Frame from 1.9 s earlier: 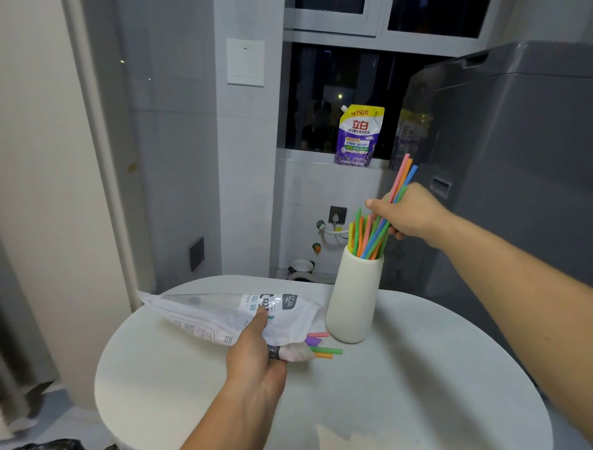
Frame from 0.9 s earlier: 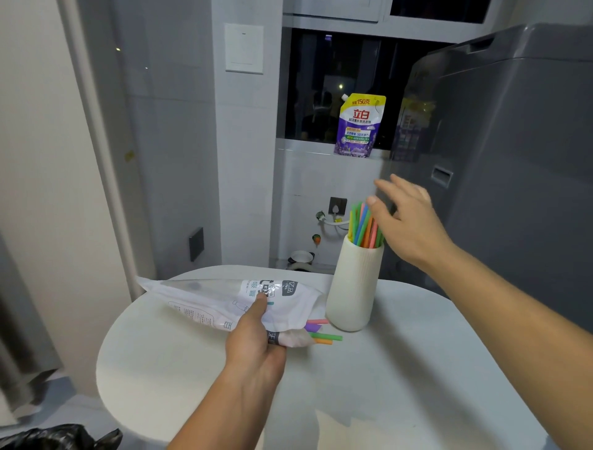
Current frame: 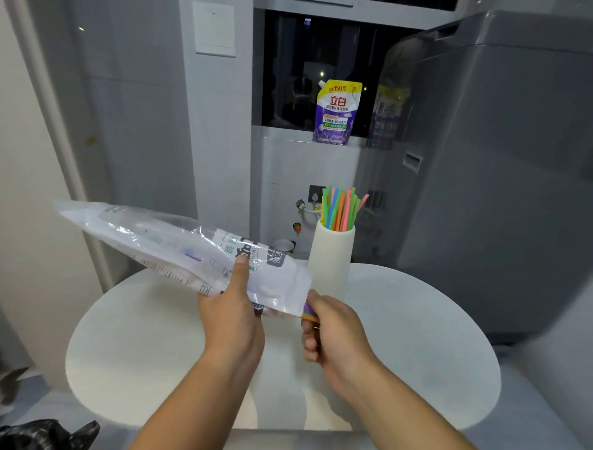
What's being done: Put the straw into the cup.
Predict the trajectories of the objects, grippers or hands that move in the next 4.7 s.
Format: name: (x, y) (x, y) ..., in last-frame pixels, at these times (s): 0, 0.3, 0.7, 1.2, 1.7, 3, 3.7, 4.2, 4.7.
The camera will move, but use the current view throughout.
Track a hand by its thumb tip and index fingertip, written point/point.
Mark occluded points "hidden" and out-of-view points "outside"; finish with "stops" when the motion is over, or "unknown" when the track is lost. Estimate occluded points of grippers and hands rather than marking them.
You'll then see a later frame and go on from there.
white plastic straw wrapper: (190, 257) (202, 279) (203, 284) (213, 287) (205, 289) (203, 288) (187, 287) (198, 288) (204, 290)
bunch of pink, purple, green and orange straws: (309, 311) (306, 301) (305, 297) (311, 297) (316, 281) (318, 274) (365, 249) (411, 209) (417, 182)
pair of thick purple and pink straws: hidden hidden hidden hidden (308, 296) (307, 290) (289, 291) (293, 296) (298, 298)
left hand: (243, 255)/(230, 248) (243, 271)/(241, 266) (240, 274)/(237, 267) (250, 274)/(251, 268) (246, 275)/(247, 269) (242, 273)/(245, 269) (229, 273)/(235, 267) (237, 275)/(242, 270) (241, 275)/(248, 271)
right hand: (309, 292)/(306, 313) (322, 287)/(315, 302) (334, 275)/(330, 296) (314, 276)/(305, 293) (339, 253)/(325, 267) (334, 254)/(326, 260) (389, 223)/(379, 237) (430, 184)/(424, 197) (424, 152)/(426, 166)

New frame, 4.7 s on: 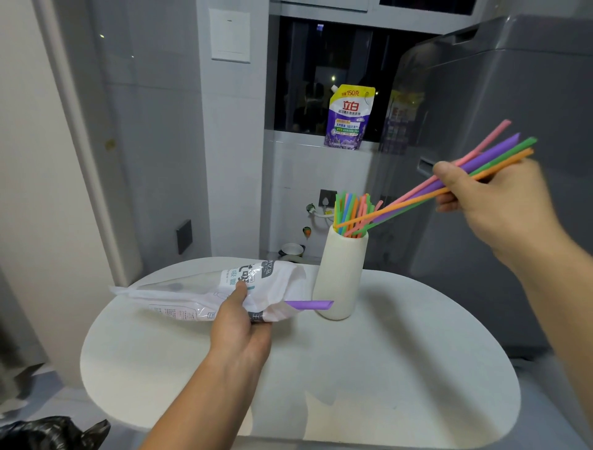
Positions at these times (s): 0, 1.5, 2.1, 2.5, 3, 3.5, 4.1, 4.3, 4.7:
bunch of pink, purple, green and orange straws: (434, 188) (422, 184) (424, 180) (404, 180) (388, 185) (369, 200) (361, 208) (357, 211) (350, 215)
right hand: (442, 158)/(444, 172) (427, 152)/(431, 170) (428, 147)/(435, 163) (397, 154)/(409, 172) (377, 160)/(389, 175) (353, 186)/(365, 191) (357, 182)/(367, 164) (355, 175)/(367, 150) (351, 192)/(352, 166)

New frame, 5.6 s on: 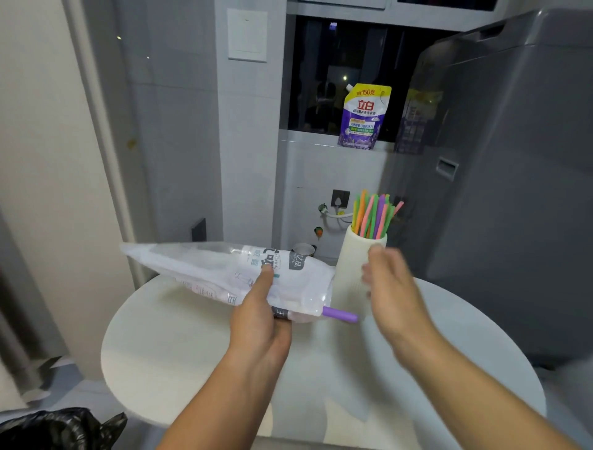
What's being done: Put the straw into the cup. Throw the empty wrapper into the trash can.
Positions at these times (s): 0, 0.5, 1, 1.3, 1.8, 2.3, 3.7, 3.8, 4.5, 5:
white plastic straw wrapper: (236, 276) (271, 245) (277, 243) (263, 238) (231, 260) (240, 274) (258, 274) (258, 275) (258, 274) (220, 304)
pair of thick purple and pink straws: (337, 315) (305, 284) (274, 254) (345, 337) (347, 274) (419, 221) (383, 218) stops
left hand: (274, 265)/(275, 258) (324, 289)/(315, 266) (321, 302)/(320, 275) (302, 287)/(301, 262) (280, 274)/(270, 256) (271, 271)/(267, 260) (286, 275)/(281, 262) (286, 275)/(281, 261) (286, 274)/(283, 261) (246, 321)/(256, 299)
right hand: (372, 247)/(357, 263) (373, 301)/(330, 293) (373, 302)/(342, 297) (358, 297)/(331, 310) (374, 279)/(372, 276) (465, 194)/(452, 210) (371, 198)/(388, 182) (369, 199)/(393, 161) (384, 201)/(393, 181) (300, 302)/(287, 320)

